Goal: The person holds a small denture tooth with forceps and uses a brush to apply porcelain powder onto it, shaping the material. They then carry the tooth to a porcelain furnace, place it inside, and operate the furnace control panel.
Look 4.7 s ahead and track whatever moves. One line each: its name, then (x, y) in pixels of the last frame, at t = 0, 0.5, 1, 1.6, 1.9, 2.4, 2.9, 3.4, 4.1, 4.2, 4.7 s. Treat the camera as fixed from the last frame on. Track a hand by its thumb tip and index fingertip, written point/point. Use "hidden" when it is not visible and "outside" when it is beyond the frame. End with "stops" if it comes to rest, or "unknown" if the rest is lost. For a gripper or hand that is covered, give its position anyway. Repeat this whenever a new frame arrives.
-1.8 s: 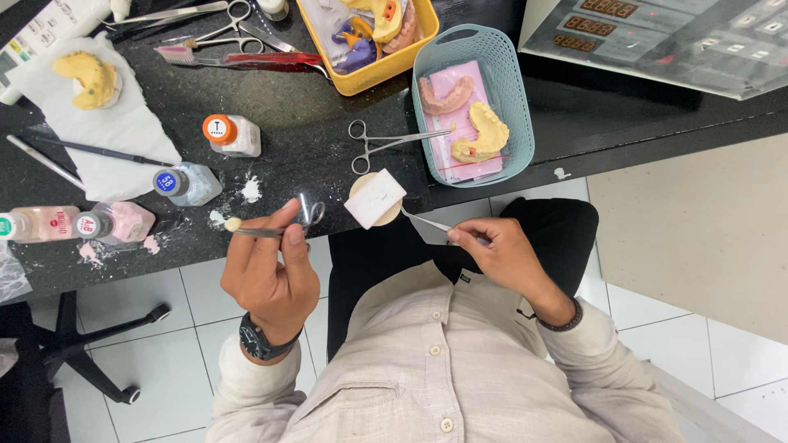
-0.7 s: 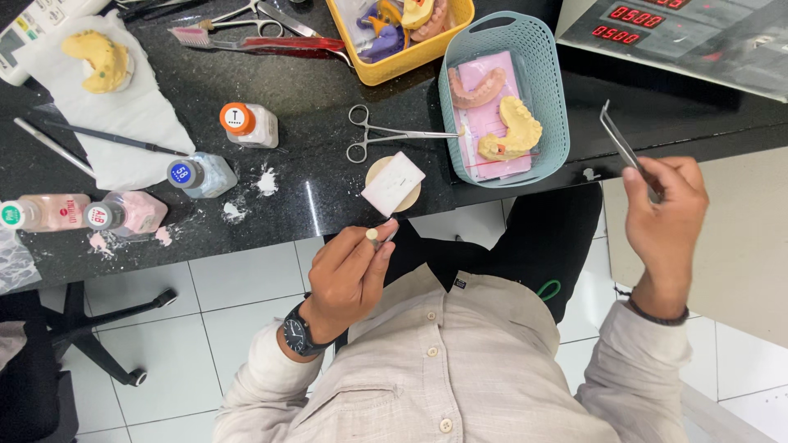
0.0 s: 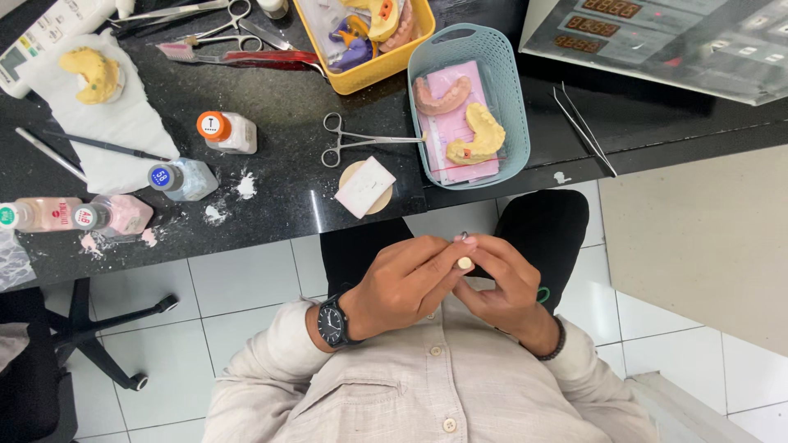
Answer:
curved locking forceps: (464, 246) (491, 268) (498, 263) (625, 206) (644, 149) (523, 180) (430, 230) (434, 225) stops
locking forceps clamping a tooth: (367, 140) (367, 140) (392, 135) (308, 185) (326, 146) (315, 177) (309, 153) (330, 68) (322, 42) (325, 25) (321, 10)
small porcelain tooth crown: (464, 263) (521, 262) (527, 246) (707, 186) (653, 159) (578, 122) (423, 179) stops
left hand: (459, 266)/(467, 238) (401, 186)/(399, 145) (386, 148)/(391, 127) (300, 169)/(306, 150) (320, 131)/(331, 111) (300, 153)/(320, 138) (309, 149)/(308, 131) (332, 64)/(319, 46) (319, 26)/(305, 9) (316, 2)/outside outside
right hand: (451, 267)/(469, 247) (474, 264)/(490, 247) (484, 261)/(501, 243) (548, 222)/(573, 192) (582, 168)/(605, 140) (482, 218)/(488, 181) (418, 257)/(416, 238) (426, 255)/(424, 235) stops

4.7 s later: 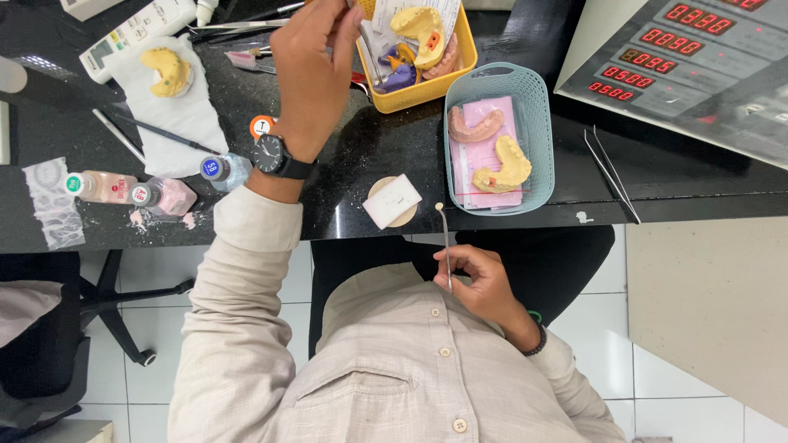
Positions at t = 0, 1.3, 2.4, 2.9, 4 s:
curved locking forceps: (447, 251) (439, 246) (433, 255) (429, 252) (426, 256)
small porcelain tooth crown: (438, 206) (428, 198) (431, 206) (421, 210) (414, 215)
left hand: (360, 16)/(354, 4) (342, 130)/(326, 101) (396, 235)/(380, 206) (391, 231)/(381, 216) (391, 232)/(388, 219)
right hand: (438, 278)/(438, 258) (437, 275)/(432, 261) (420, 276)/(425, 259) stops

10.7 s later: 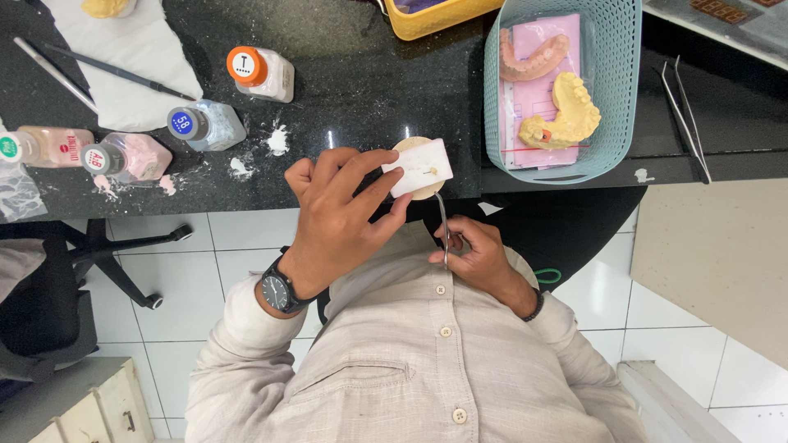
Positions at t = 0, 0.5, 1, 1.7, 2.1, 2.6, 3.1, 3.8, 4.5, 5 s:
curved locking forceps: (445, 230) (584, 250) (501, 237) (447, 281) (442, 282) (644, 244) (724, 179) (721, 101) (729, 119) (760, 93)
left hand: (406, 199)/(398, 177) (378, 200)/(369, 188) (377, 206)/(366, 196) (450, 291)/(447, 273) (439, 294)/(429, 269) (433, 317)/(431, 298) (345, 213)/(341, 212) (349, 282)/(329, 240) (337, 273)/(326, 232) (336, 268)/(328, 229)
right hand: (426, 261)/(441, 234) (519, 284)/(539, 232) (482, 267)/(495, 241) (433, 301)/(443, 261) (430, 311)/(439, 275) (585, 270)/(611, 243) (657, 202)/(679, 201) (651, 120)/(679, 122) (665, 125)/(685, 132) (689, 109)/(702, 116)

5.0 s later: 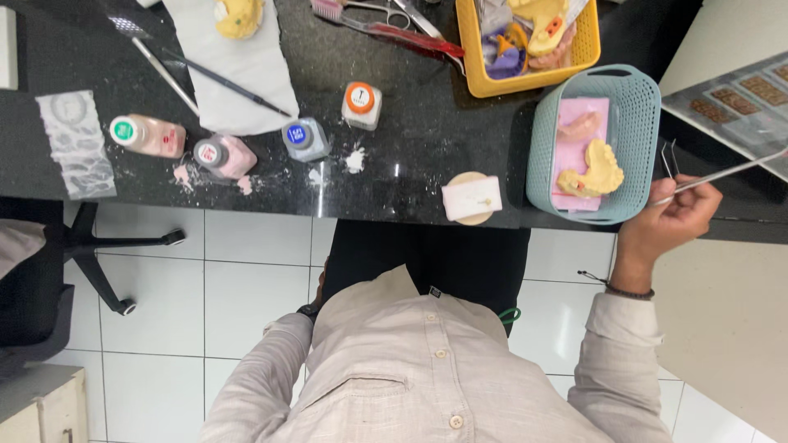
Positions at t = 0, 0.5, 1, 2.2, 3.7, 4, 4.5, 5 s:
curved locking forceps: (720, 175) (718, 231) (496, 289) (537, 276) (515, 264) (524, 262) (522, 249) (521, 246)
white firing pad on round tray: (472, 198) (472, 198) (472, 198) (472, 217) (465, 210) stops
left hand: (349, 282)/(346, 244) (339, 291)/(342, 262) (424, 291)/(422, 282) (455, 252)/(455, 236) (446, 238)/(454, 228) (461, 289)/(462, 285) (412, 277)/(408, 271) (414, 273)/(409, 268)
right hand: (670, 180)/(677, 186) (660, 234)/(665, 232) (479, 311)/(484, 299) (524, 304)/(537, 286) (506, 297)/(525, 277) (520, 293)/(537, 274) (529, 281)/(541, 264) (526, 278)/(539, 258)

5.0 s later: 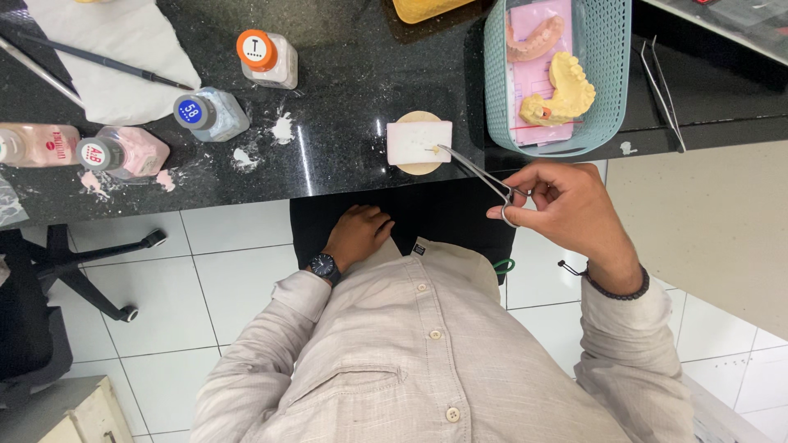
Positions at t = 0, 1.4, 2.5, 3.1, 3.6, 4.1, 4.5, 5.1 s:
angled metal tweezers: (664, 96) (664, 96) (714, 123) (493, 249) (510, 172) (506, 166) stops
curved locking forceps: (485, 177) (672, 114) (629, 105) stops
left hand: (391, 226)/(386, 221) (390, 226)/(385, 221) (415, 241)/(416, 235) (463, 228)/(478, 227) (436, 236)/(436, 222) (417, 196)/(406, 170) (419, 197)/(405, 172) (416, 198)/(403, 176)
right hand: (498, 212)/(509, 187) (641, 149)/(674, 147) (702, 146)/(717, 133) (479, 255)/(485, 237) (515, 171)/(516, 168) (505, 163)/(510, 161) stops

